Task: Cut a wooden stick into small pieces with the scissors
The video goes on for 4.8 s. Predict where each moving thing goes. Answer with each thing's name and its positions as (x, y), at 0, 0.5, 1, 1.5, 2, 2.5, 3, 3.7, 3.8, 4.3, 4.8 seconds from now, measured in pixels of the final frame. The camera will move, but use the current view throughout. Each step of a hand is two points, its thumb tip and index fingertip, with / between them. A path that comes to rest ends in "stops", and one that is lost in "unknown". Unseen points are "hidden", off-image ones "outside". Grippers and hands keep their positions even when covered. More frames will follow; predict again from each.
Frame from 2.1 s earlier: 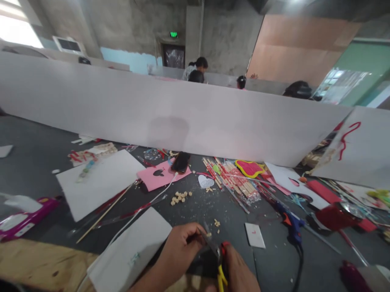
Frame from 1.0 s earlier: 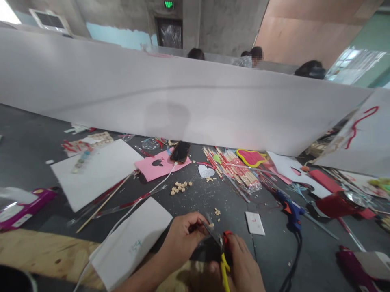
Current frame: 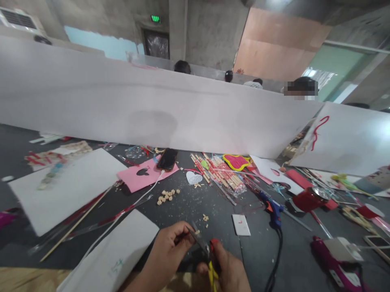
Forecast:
left hand: (194, 233)/(194, 242) (190, 233)/(195, 241) (186, 235)/(193, 241) (188, 228)/(192, 234) (193, 232)/(193, 243) (187, 236)/(196, 241) unknown
right hand: (204, 264)/(207, 247) (204, 264)/(209, 247) (204, 262)/(207, 248) (199, 260)/(205, 249) (205, 266)/(208, 244) (206, 272)/(210, 245) (203, 260)/(208, 245) (203, 258)/(207, 244) (203, 257)/(206, 245) (199, 258)/(205, 242) (201, 265)/(207, 241)

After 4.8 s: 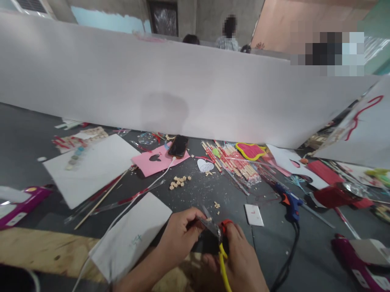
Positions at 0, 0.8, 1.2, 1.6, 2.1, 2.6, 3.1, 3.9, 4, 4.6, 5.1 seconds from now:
right hand: (213, 250)/(219, 229) (216, 242)/(219, 232) (216, 248)/(218, 233) (219, 251)/(216, 229) (221, 253)/(223, 228) (219, 249)/(222, 230) (219, 248)/(222, 241) (216, 250)/(221, 241) (217, 249)/(222, 241) (216, 253)/(222, 245) (218, 247)/(224, 246)

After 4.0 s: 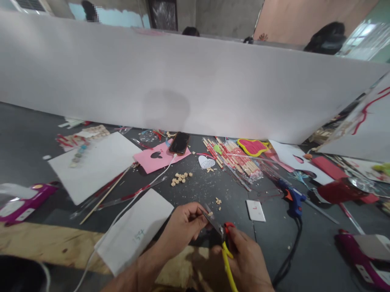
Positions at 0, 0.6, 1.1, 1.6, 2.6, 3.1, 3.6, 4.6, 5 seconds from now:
left hand: (209, 215)/(208, 220) (209, 215)/(207, 221) (204, 214)/(206, 217) (205, 213)/(203, 221) (205, 215)/(204, 222) (204, 213)/(206, 216) (203, 211)/(204, 220) (202, 210)/(204, 221) (205, 212)/(204, 213)
right hand: (218, 244)/(223, 236) (217, 247)/(223, 240) (220, 242)/(225, 240) (216, 247)/(222, 245) (218, 247)/(225, 248) (219, 241)/(224, 236) unknown

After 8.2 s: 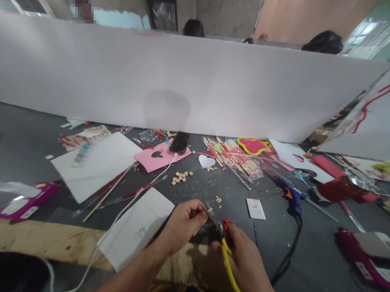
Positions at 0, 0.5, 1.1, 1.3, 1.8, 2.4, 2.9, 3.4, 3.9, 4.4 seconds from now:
right hand: (218, 241)/(221, 229) (213, 254)/(222, 227) (218, 239)/(223, 228) (217, 240)/(221, 230) (216, 240)/(220, 230) (215, 238)/(220, 228) (216, 242)/(220, 230) (216, 238)/(220, 224) stops

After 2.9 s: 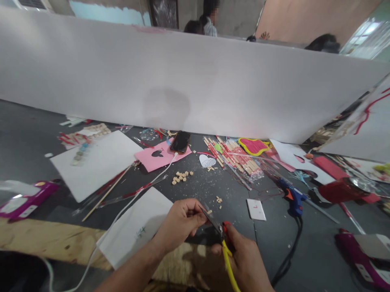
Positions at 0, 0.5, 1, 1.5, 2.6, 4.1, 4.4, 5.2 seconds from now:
scissors with yellow and red handles: (222, 235) (222, 232) (221, 233) (221, 232) (221, 236) hidden (226, 242) (227, 242)

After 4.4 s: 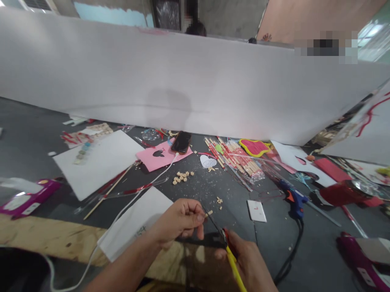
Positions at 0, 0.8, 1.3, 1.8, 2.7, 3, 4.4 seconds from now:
left hand: (207, 214)/(203, 221) (208, 215)/(203, 221) (203, 211)/(205, 214) (207, 215)/(202, 220) (208, 216)/(211, 223) (210, 221)/(209, 225) (210, 217)/(209, 221)
right hand: (217, 248)/(218, 239) (219, 248)/(222, 232) (221, 241)/(224, 231) (220, 248)/(223, 235) (221, 241)/(225, 229) stops

